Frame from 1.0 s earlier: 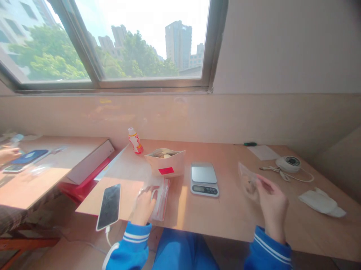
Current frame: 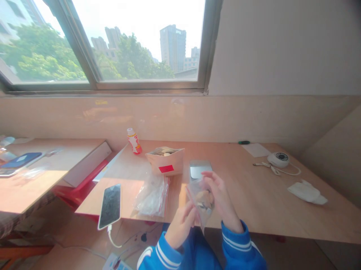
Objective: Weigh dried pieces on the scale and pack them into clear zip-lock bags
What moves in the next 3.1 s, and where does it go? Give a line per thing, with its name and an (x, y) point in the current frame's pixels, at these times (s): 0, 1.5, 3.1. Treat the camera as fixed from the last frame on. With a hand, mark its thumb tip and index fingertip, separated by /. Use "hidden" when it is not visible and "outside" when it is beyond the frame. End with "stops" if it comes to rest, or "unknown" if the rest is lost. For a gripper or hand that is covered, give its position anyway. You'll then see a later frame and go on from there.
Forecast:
clear zip-lock bag: (200, 201) (200, 187) (165, 186)
left hand: (198, 208)/(200, 216) (189, 201)/(187, 191) (166, 197)/(162, 188)
right hand: (204, 176)/(202, 174) (215, 173)/(215, 176) (169, 150)/(167, 145)

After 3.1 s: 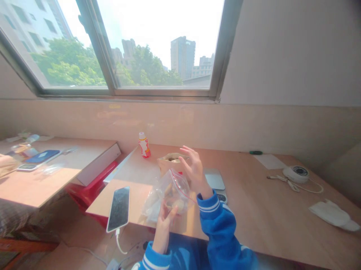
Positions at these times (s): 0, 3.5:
clear zip-lock bag: (175, 193) (184, 194)
left hand: (177, 205)/(171, 195) (180, 202)/(179, 188)
right hand: (182, 157)/(180, 151) (183, 201)/(181, 199)

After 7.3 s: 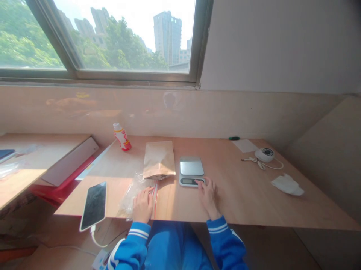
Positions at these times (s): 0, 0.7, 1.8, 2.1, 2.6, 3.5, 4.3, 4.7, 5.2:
dried root slice: hidden hidden hidden hidden hidden (173, 183) (187, 165) stops
left hand: (150, 195)/(154, 189) (150, 195)/(153, 190) (156, 187)/(157, 184) (160, 179)/(153, 178) (163, 174)/(156, 175) (177, 185)/(171, 185) (160, 180)/(160, 174) (162, 174)/(159, 175) (162, 175)/(160, 174)
right hand: (199, 184)/(196, 182) (224, 184)/(215, 182) (215, 181)/(209, 184) stops

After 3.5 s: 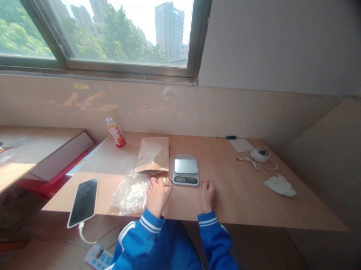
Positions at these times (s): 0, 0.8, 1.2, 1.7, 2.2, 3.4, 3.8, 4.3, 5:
dried root slice: (166, 181) (182, 163) stops
left hand: (169, 184)/(163, 184) (153, 178)/(153, 172) (155, 172)/(153, 173) (155, 173)/(153, 172) (155, 170)/(152, 170) (168, 172)/(170, 171) (152, 175)/(154, 170) (156, 169)/(155, 170) (157, 168)/(152, 166)

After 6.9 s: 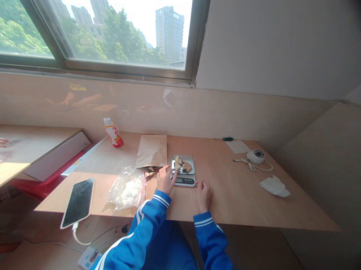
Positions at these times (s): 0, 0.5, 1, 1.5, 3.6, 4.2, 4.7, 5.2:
clear zip-lock bag: hidden hidden hidden hidden hidden (150, 179) (174, 181) (172, 175)
dried root chunk: (177, 167) (176, 168) (176, 168) (175, 169) (209, 181) stops
dried root slice: hidden hidden (150, 174) (156, 178) (178, 169) stops
left hand: (174, 173)/(174, 170) (155, 179)/(159, 182) (151, 177)/(149, 172) (151, 179)/(151, 177) unknown
right hand: (201, 180)/(195, 184) (201, 180)/(195, 184) (202, 180)/(195, 185) (176, 172)/(176, 166) (215, 185)/(215, 182) (173, 189)/(172, 184) (173, 184)/(173, 183) (185, 181)/(186, 182)

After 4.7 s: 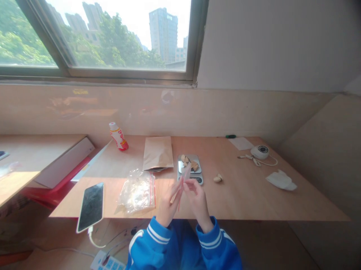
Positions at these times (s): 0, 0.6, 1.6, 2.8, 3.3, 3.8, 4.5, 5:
clear zip-lock bag: (184, 180) (181, 175) (168, 181) hidden (165, 185) (170, 187) (172, 190) (180, 187)
dried root slice: (186, 168) (186, 168) (186, 168) (172, 178) hidden hidden hidden hidden
left hand: (181, 191)/(183, 178) (166, 178)/(166, 173) (165, 182)/(165, 180) unknown
right hand: (184, 183)/(183, 183) (195, 179)/(195, 181) (196, 167)/(200, 160) (176, 180)/(175, 173) (186, 164)/(185, 157) (190, 161)/(190, 159) (187, 171)/(183, 167) (197, 169)/(194, 172)

